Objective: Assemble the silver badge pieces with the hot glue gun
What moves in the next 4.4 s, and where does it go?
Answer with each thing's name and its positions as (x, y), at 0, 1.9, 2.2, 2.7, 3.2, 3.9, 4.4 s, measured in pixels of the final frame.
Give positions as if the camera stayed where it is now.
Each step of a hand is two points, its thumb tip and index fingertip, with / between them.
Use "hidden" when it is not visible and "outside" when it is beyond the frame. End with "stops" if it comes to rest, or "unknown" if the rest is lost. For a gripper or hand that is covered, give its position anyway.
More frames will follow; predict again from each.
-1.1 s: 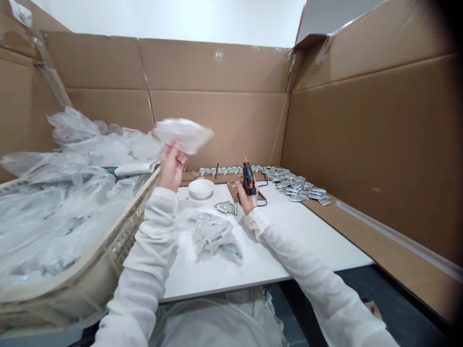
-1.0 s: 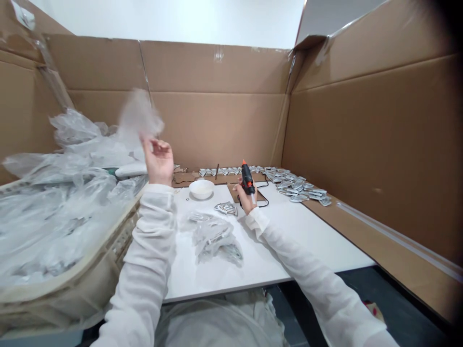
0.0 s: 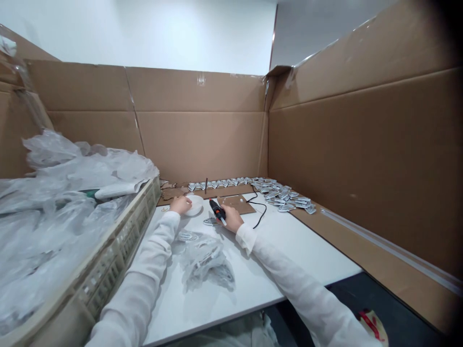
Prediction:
black and orange hot glue gun: (218, 210) (231, 201) (231, 200) (235, 199) (235, 199) stops
silver shield badge: (212, 221) (220, 204) (219, 204) (224, 205) (224, 204) (221, 198) (212, 193)
left hand: (190, 205)/(191, 203) (192, 210)/(192, 210) (197, 198)/(198, 199) (224, 199)/(224, 200) (223, 196)/(223, 198) (221, 198)/(219, 190) (215, 195)/(212, 194)
right hand: (218, 220)/(219, 214) (223, 200)/(223, 201) (223, 199)/(223, 200) (226, 198)/(227, 198) unknown

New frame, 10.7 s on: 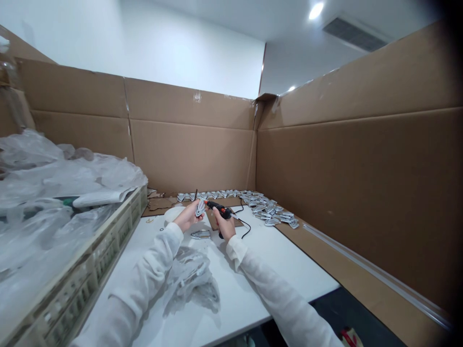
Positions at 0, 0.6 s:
left hand: (201, 201)/(207, 203) (209, 203)/(213, 213)

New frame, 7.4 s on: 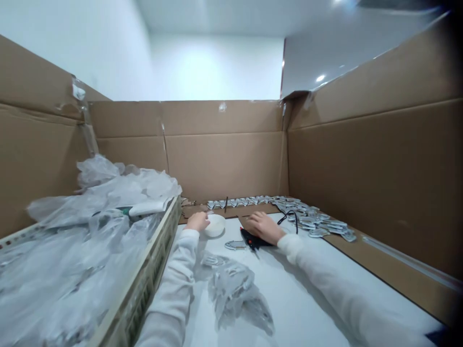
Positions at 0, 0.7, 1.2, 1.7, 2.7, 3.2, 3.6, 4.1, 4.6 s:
black and orange hot glue gun: (253, 240) (254, 243) (256, 230) (257, 216) (248, 222) (244, 223) (243, 226) (243, 226) (249, 221)
silver shield badge: (236, 245) (236, 245) (236, 245) (236, 245) (236, 235) (236, 233) (237, 234) (237, 234) (229, 229)
left hand: (208, 220)/(207, 219) (205, 216)/(208, 213) (239, 221)/(242, 221) (241, 230)/(242, 228) (234, 232)/(236, 225) (236, 229)/(237, 224) (235, 230)/(237, 222) (235, 229)/(236, 223) (233, 230)/(229, 223)
right hand: (254, 225)/(246, 223) (263, 250)/(257, 242) unknown

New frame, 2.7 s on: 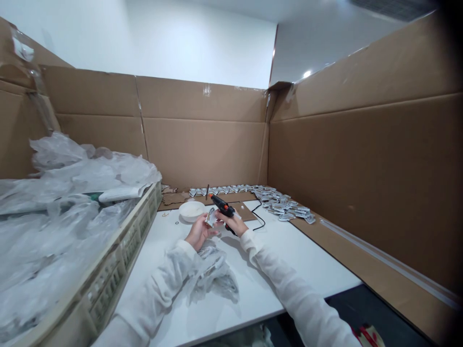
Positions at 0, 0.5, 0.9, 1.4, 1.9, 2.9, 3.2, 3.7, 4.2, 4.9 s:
silver shield badge: (212, 220) (212, 218) (212, 218) (213, 219) (206, 214) (202, 213) (202, 213) (202, 214) (215, 221) (211, 224)
left hand: (210, 217)/(213, 211) (212, 214)/(213, 209) (212, 215)/(213, 208) (211, 214)/(213, 209) (210, 215)/(206, 209) (206, 214)/(202, 209) (206, 214)/(202, 209) (204, 214)/(201, 209) (218, 218)/(215, 220) (208, 218)/(208, 215)
right hand: (216, 213)/(217, 214) (215, 215)/(216, 213) (219, 221)/(216, 214) (220, 220)/(216, 214) (219, 207)/(219, 212) (216, 211)/(220, 224) (217, 211)/(221, 223) (216, 213)/(220, 220) (226, 204)/(226, 212) (222, 208)/(225, 224)

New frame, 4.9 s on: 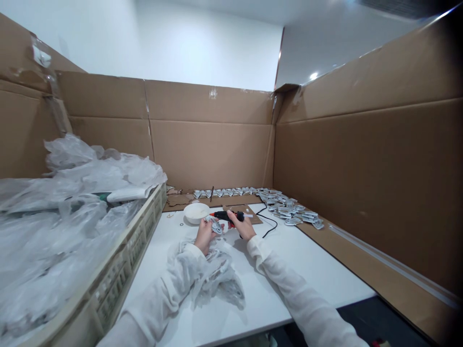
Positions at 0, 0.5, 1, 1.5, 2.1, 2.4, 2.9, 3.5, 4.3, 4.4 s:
black and orange hot glue gun: (228, 217) (228, 218) (229, 217) (230, 217) (230, 214) (238, 206) (232, 209) (224, 212) (227, 207) (227, 208)
silver shield badge: (216, 227) (217, 227) (217, 227) (217, 227) (215, 220) (220, 217) hidden hidden hidden hidden
small clear bag of badges: hidden hidden hidden hidden hidden hidden hidden (194, 242) (208, 226) (207, 224)
left hand: (213, 220)/(213, 217) (214, 219)/(213, 216) (214, 219)/(213, 216) (214, 220)/(213, 216) (212, 219)/(209, 214) (209, 218)/(205, 212) (206, 226)/(208, 226) (192, 230)/(193, 232) (210, 222)/(209, 217) (206, 217)/(206, 219)
right hand: (228, 211)/(230, 227) (228, 211)/(232, 229) (228, 211)/(233, 229) (228, 211)/(234, 228) (222, 220)/(224, 223) (228, 214)/(230, 216) unknown

